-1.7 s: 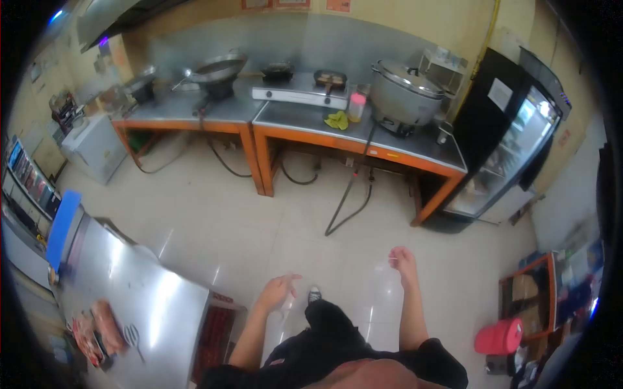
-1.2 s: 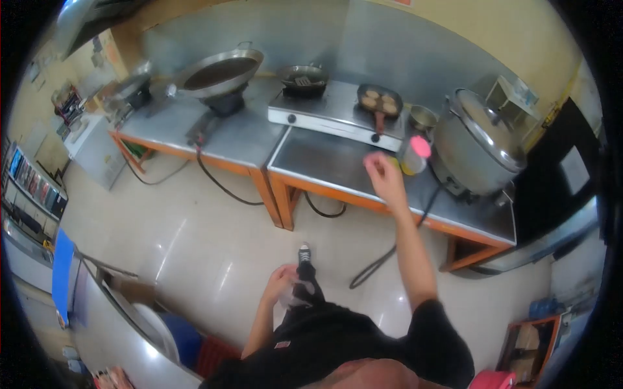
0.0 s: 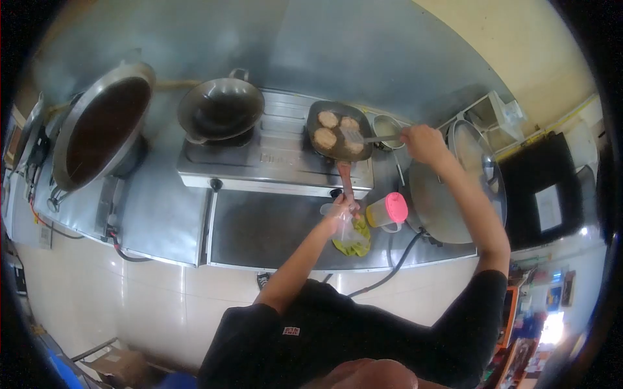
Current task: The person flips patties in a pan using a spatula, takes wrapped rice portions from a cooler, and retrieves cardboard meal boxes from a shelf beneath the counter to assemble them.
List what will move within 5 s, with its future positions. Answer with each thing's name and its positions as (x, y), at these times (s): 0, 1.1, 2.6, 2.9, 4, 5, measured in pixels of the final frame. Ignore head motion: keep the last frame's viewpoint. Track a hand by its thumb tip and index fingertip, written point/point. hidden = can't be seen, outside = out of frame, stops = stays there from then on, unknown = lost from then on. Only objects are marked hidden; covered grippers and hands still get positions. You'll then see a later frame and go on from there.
slotted metal spatula: (370, 139) (363, 140) (375, 139) (386, 136) (357, 131) (340, 145)
round meat patty: (328, 119) (328, 119) (328, 119) (328, 119) (325, 121) (309, 126)
round meat patty: (349, 124) (344, 110) (350, 110) (345, 129) stops
clear plastic glove: (345, 226) (343, 226) (335, 230) (334, 228) (334, 231) (331, 233)
left hand: (352, 193)/(355, 196) (349, 196)/(352, 202) (344, 199)/(345, 205) (343, 199)/(345, 204) (342, 199)/(343, 205) (338, 196)/(341, 205)
right hand: (404, 139)/(406, 138) (392, 156)/(391, 157) (402, 162)/(403, 158) (412, 159)/(415, 153) (382, 150)/(381, 140) (390, 167)/(385, 155)

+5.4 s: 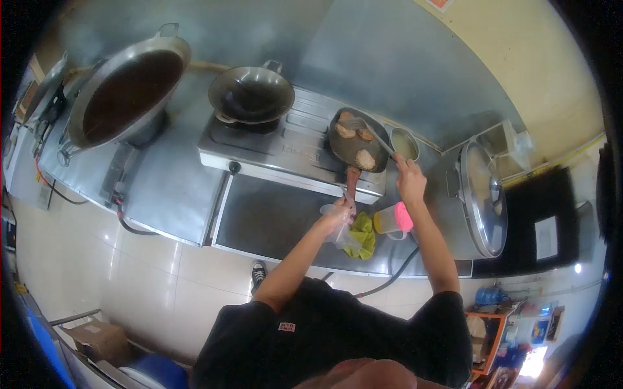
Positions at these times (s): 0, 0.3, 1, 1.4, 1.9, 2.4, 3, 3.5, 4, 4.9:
slotted metal spatula: (373, 134) (378, 136) (379, 140) (381, 140) (374, 129) (390, 150) (388, 147) (390, 151) (371, 159) (384, 148)
round meat patty: (345, 129) (344, 130) (338, 131) (334, 143) (334, 143) (334, 143) (334, 143) (334, 143) (329, 138) (337, 134)
left hand: (353, 196)/(355, 204) (353, 197)/(354, 204) (353, 200)/(353, 205) (355, 208)/(356, 211) (357, 216)/(357, 208) (354, 204)/(355, 203) (353, 205)/(356, 206) (358, 214)/(357, 209) (358, 214)/(358, 209) (355, 205)/(356, 211)
right hand: (403, 170)/(398, 154) (412, 176)/(407, 160) (416, 174)/(412, 159) (411, 170)/(403, 153) (409, 146)/(395, 132) (435, 172)/(422, 157) (422, 175)/(416, 159) (425, 152)/(424, 153) (415, 158)/(414, 159) (421, 148)/(420, 143)

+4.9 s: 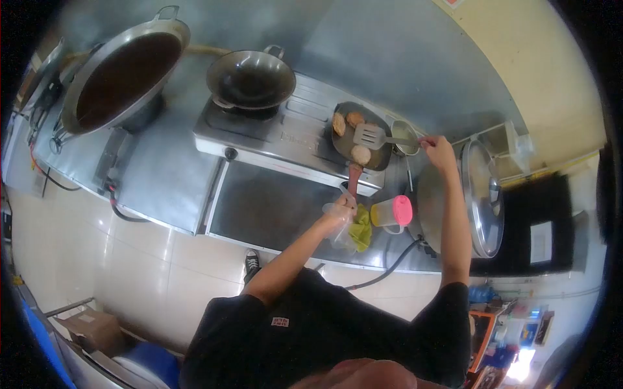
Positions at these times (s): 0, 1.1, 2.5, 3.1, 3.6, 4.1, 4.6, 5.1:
slotted metal spatula: (386, 140) (390, 134) (377, 138) (398, 128) (398, 138) (394, 149) (396, 136) (381, 122)
round meat patty: (339, 124) (348, 144) (353, 143) (346, 127) stops
round meat patty: (361, 155) (361, 155) (361, 155) (361, 155) (366, 150) (364, 142) (362, 140) (345, 140)
clear plastic glove: (340, 227) (344, 228) (351, 218) (349, 222) stops
right hand: (424, 143)/(423, 138) (428, 121)/(425, 120) (409, 175)/(407, 164) (437, 144)/(433, 136) (437, 124)/(431, 123) (435, 149)/(428, 150) (432, 132)/(431, 131) (427, 130)/(423, 126)

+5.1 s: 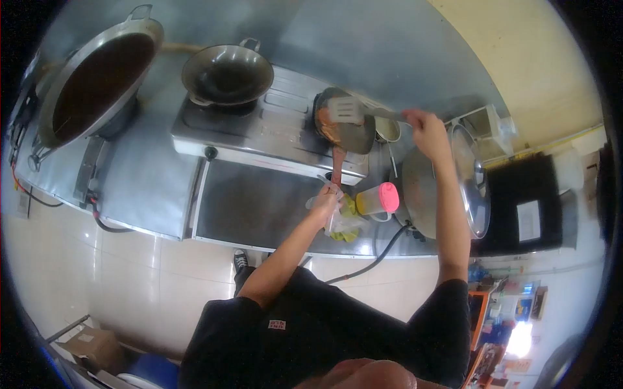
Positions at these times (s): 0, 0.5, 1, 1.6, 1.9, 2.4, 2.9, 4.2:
slotted metal spatula: (364, 111) (366, 127) (374, 130) (378, 132) (372, 139) (354, 134) (360, 135) (358, 118)
round meat patty: (331, 131) (333, 135) (342, 136) (352, 130) stops
right hand: (412, 117)/(407, 112) (413, 127)/(407, 122) (408, 137)/(400, 130) (409, 143)/(409, 141) (387, 159)/(390, 155) (376, 155)/(374, 151) (379, 155)/(377, 152) (369, 135)/(372, 134)

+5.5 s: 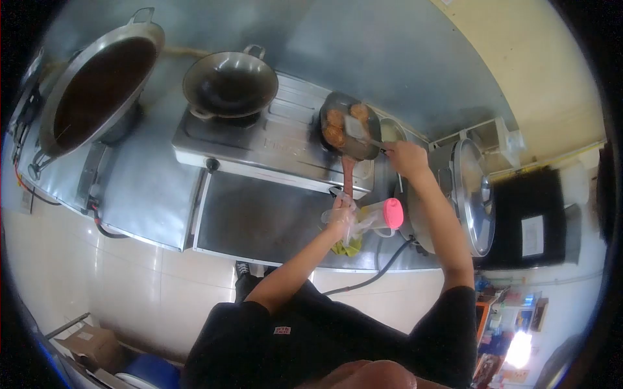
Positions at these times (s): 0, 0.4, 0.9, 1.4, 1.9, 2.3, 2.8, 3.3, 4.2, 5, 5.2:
slotted metal spatula: (366, 138) (379, 145) (383, 145) (380, 146) (372, 139) (356, 126) (374, 114) (375, 144) (361, 129) (378, 146) (354, 139)
round meat patty: (359, 112) (359, 112) (359, 112) (359, 112) (359, 112) (359, 112) (350, 109) (340, 113) stops
round meat patty: (334, 135) (334, 135) (334, 135) (334, 135) (334, 135) (334, 135) (334, 135) (334, 135) (334, 135) (367, 132) (363, 139)
round meat patty: hidden hidden (362, 131) (355, 123) (351, 132) (359, 116) stops
right hand: (390, 154)/(386, 148) (407, 151)/(402, 148) (403, 142)/(402, 140) (405, 147)/(399, 143) (400, 142)/(396, 141) (382, 133)/(377, 129) (394, 123)/(391, 120) (402, 145)/(401, 143) (388, 131)/(386, 128) (404, 149)/(402, 148) (382, 149)/(377, 145)

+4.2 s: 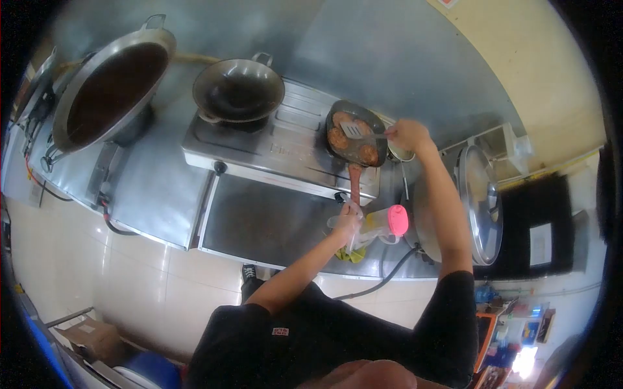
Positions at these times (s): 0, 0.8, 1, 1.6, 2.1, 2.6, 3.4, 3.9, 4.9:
slotted metal spatula: (364, 134) (381, 151) (357, 145) (375, 151) (360, 157) (244, 105) hidden hidden hidden
round meat patty: (368, 154) (370, 138) (367, 144) (367, 144) (367, 144) (367, 144) hidden hidden hidden
clear plastic glove: (356, 228) (356, 224) (356, 224) (357, 224) (319, 254) (219, 284) (389, 383) outside outside
left hand: (355, 206)/(357, 203) (357, 196)/(361, 201) (356, 197)/(360, 201) (356, 200)/(360, 201) (326, 231)/(332, 226) (206, 263)/(222, 260) (406, 370)/(403, 374) outside outside
right hand: (391, 136)/(389, 134) (407, 154)/(406, 154) (384, 154)/(380, 151) (389, 168)/(389, 167) (375, 186)/(376, 175) (269, 119)/(274, 107) outside outside outside

